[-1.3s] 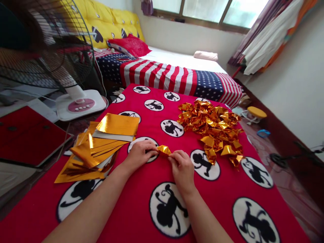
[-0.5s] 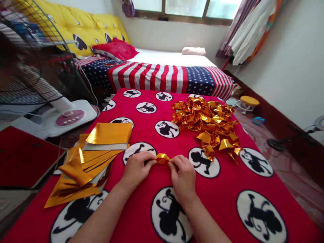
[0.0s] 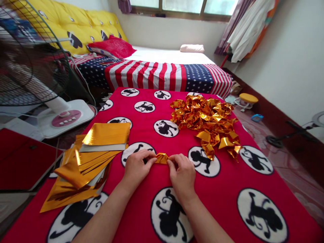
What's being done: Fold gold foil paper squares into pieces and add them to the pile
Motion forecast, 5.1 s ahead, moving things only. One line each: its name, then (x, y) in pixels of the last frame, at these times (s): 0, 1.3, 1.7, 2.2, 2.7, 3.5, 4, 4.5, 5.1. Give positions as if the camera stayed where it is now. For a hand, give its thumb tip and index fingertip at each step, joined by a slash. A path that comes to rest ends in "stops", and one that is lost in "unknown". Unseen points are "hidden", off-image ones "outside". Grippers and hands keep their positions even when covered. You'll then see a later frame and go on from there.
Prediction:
left hand: (155, 158)/(156, 158) (156, 158)/(157, 158) (157, 157)/(157, 158) (157, 157)/(156, 159) (158, 160)/(159, 153) (157, 159)/(158, 159) (156, 161)/(158, 164) (156, 160)/(157, 160) (155, 158)/(155, 158)

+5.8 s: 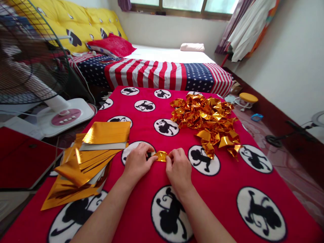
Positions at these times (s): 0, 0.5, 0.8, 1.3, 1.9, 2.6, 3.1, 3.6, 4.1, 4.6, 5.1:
left hand: (156, 157)/(154, 153) (156, 158)/(154, 156) (155, 158)/(154, 155) (161, 156)/(162, 153) (165, 159)/(165, 158) (158, 155)/(158, 155) (155, 154)/(156, 153) (159, 156)/(160, 155) (157, 155)/(158, 155) (159, 158)/(159, 160) (156, 154)/(159, 156)

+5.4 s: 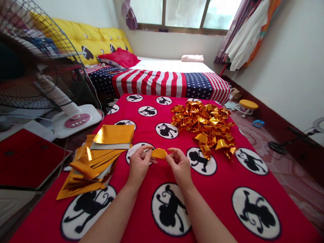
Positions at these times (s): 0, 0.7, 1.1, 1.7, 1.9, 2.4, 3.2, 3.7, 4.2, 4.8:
left hand: (154, 150)/(153, 148) (154, 150)/(154, 147) (155, 155)/(156, 146) (155, 153)/(156, 152) (155, 153)/(155, 152) (160, 158)/(161, 157) (157, 154)/(157, 151) (158, 154)/(157, 150) (158, 154)/(158, 150) (157, 156)/(160, 151)
right hand: (167, 155)/(168, 152) (171, 153)/(174, 155) (176, 152)/(181, 152) (175, 151)/(173, 153) (175, 151)/(173, 155) (165, 159)/(165, 159) (171, 155)/(168, 154) stops

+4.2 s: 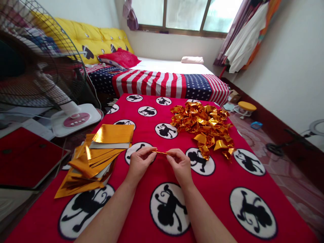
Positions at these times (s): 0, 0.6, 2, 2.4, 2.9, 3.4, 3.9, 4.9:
folded gold foil paper piece: (160, 153) (161, 153) (166, 158) stops
left hand: (157, 154)/(157, 150) (156, 156)/(159, 151) (162, 155)/(154, 163) (159, 153)/(154, 159) (158, 155)/(155, 160) (156, 157)/(153, 162) (156, 158)/(153, 163) (160, 152)/(156, 160)

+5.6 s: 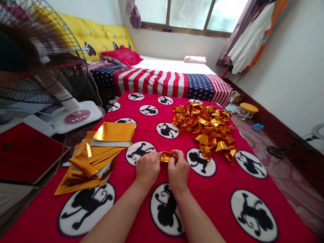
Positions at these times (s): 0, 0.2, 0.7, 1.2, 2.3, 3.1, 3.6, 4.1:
right hand: (174, 157)/(172, 152) (174, 154)/(170, 154) (173, 153)/(169, 156) (172, 155)/(167, 157) (171, 155)/(168, 160) (174, 154)/(170, 161) stops

